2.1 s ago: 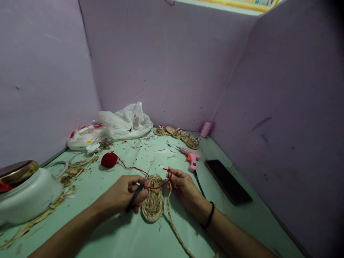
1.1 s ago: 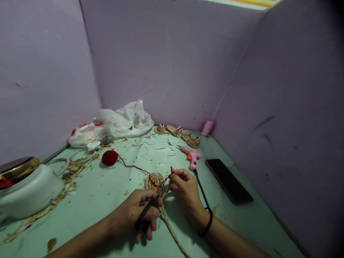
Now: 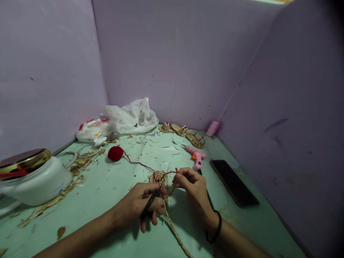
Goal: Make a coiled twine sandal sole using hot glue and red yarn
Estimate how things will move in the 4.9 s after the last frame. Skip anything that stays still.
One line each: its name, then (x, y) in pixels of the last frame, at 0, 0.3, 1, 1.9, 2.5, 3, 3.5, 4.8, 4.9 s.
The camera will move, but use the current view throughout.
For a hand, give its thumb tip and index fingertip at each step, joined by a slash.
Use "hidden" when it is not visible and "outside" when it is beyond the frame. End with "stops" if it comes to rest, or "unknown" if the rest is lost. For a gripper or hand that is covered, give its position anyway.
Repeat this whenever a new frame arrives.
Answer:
black-handled scissors: (153, 199) (159, 206) (161, 207) (117, 191) (116, 186) stops
braided twine strand: (170, 222) (172, 224) (171, 232) (193, 219) (193, 216) (187, 218) (182, 226) (185, 228) (185, 227)
left hand: (167, 203)/(168, 197) (170, 215)/(167, 214) (167, 227)/(166, 222) (127, 174)/(129, 174) (128, 104)/(121, 103) (173, 175)/(166, 163) (164, 178)/(165, 184) (169, 179)/(173, 180) (168, 180)/(172, 174)
right hand: (175, 175)/(176, 179) (174, 176)/(176, 179) (170, 185)/(170, 191) (178, 168)/(178, 161) (179, 167)/(179, 162) (171, 177)/(176, 175) (166, 183)/(166, 176) (169, 178)/(170, 183) (171, 177)/(171, 182)

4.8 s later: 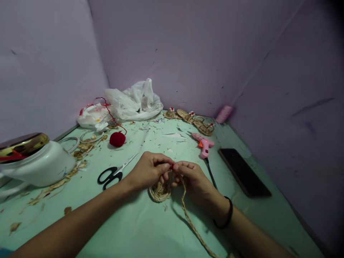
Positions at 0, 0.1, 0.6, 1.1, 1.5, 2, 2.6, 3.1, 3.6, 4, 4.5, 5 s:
black-handled scissors: (117, 172) (117, 172) (117, 172) (117, 172) (117, 172) (115, 171) (119, 153) (152, 176) (165, 182) (165, 183) stops
braided twine strand: (188, 218) (188, 217) (188, 219) (186, 221) (193, 214) (192, 211) (195, 218) (193, 217) (180, 212) (180, 213) (179, 214) (180, 217)
left hand: (172, 167)/(176, 169) (171, 168)/(176, 161) (168, 173)/(178, 173) (168, 176)/(172, 173) (140, 155)/(140, 156) (105, 178)/(111, 175) (122, 152)/(116, 147) (155, 184)/(157, 176) (161, 195)/(166, 192) (160, 196)/(167, 193) (161, 198)/(164, 199) (164, 200)/(163, 204)
right hand: (172, 167)/(173, 171) (174, 165)/(174, 171) (174, 169)/(173, 174) (173, 173)/(173, 180) (180, 161)/(178, 163) (183, 157)/(181, 160) (183, 157)/(181, 159) (183, 158)/(181, 162) (174, 165)/(173, 173) (175, 166)/(175, 174) (174, 166)/(174, 174) (172, 169)/(171, 174)

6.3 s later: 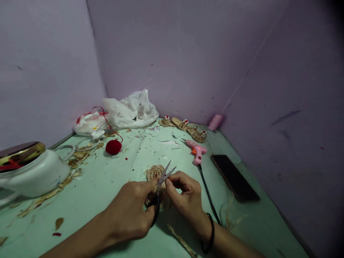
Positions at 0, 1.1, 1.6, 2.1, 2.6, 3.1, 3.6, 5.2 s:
black-handled scissors: (158, 188) (113, 164) stops
braided twine strand: (177, 237) (176, 197) (178, 183) (178, 189) (185, 199) (182, 187) (182, 185) (191, 206)
coiled twine sandal sole: (155, 179) (155, 179) (155, 179) (155, 179) (157, 185) hidden hidden (159, 198)
right hand: (168, 181)/(167, 188) (172, 163)/(170, 164) (174, 161)/(171, 164) (176, 161)/(173, 162) (179, 160)/(179, 158) stops

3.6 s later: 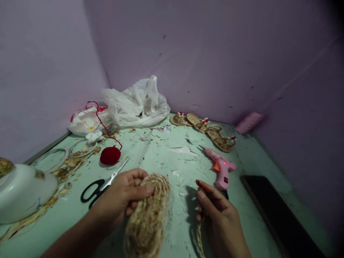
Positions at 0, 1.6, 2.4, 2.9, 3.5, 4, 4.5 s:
braided twine strand: (199, 235) outside outside outside (208, 219) outside outside
right hand: (198, 192)/(197, 184) (200, 192)/(196, 185) (200, 191)/(196, 184) (199, 192)/(197, 184) (207, 193)/(203, 187) outside (195, 229)/(190, 209)

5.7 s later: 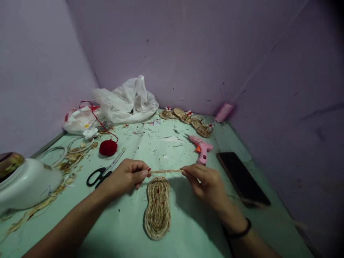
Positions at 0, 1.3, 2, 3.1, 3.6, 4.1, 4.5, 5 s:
braided twine strand: (175, 171) (169, 190) (170, 192) (176, 191) (178, 186) (177, 185) (180, 183) (190, 199)
left hand: (151, 173)/(148, 180) (147, 179)/(152, 175) (164, 198)/(159, 208) (155, 179)/(148, 183) (150, 175)/(143, 177) (143, 167)/(137, 170) unknown
right hand: (184, 174)/(179, 174) (172, 195)/(169, 195) (170, 193)/(167, 195) (179, 195)/(175, 203) (184, 194)/(184, 199) (185, 191)/(186, 195) (193, 194)/(186, 196) (201, 208)/(179, 180)

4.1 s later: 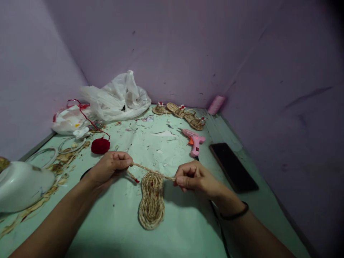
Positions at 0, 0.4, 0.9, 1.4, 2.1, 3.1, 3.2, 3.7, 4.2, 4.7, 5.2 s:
braided twine strand: (168, 177) (170, 175) (178, 189) (162, 170) (169, 177) (178, 214) (177, 214) (179, 215) (179, 216) (174, 212) (172, 212)
right hand: (175, 182)/(177, 186) (182, 184)/(176, 187) (186, 196)/(168, 172) (164, 173)/(162, 179) (171, 184)/(167, 180) (168, 187)/(163, 180) (166, 185)/(163, 177) (169, 183)/(165, 183) (168, 184)/(165, 184) (168, 185)/(163, 187) (167, 186)/(164, 189)

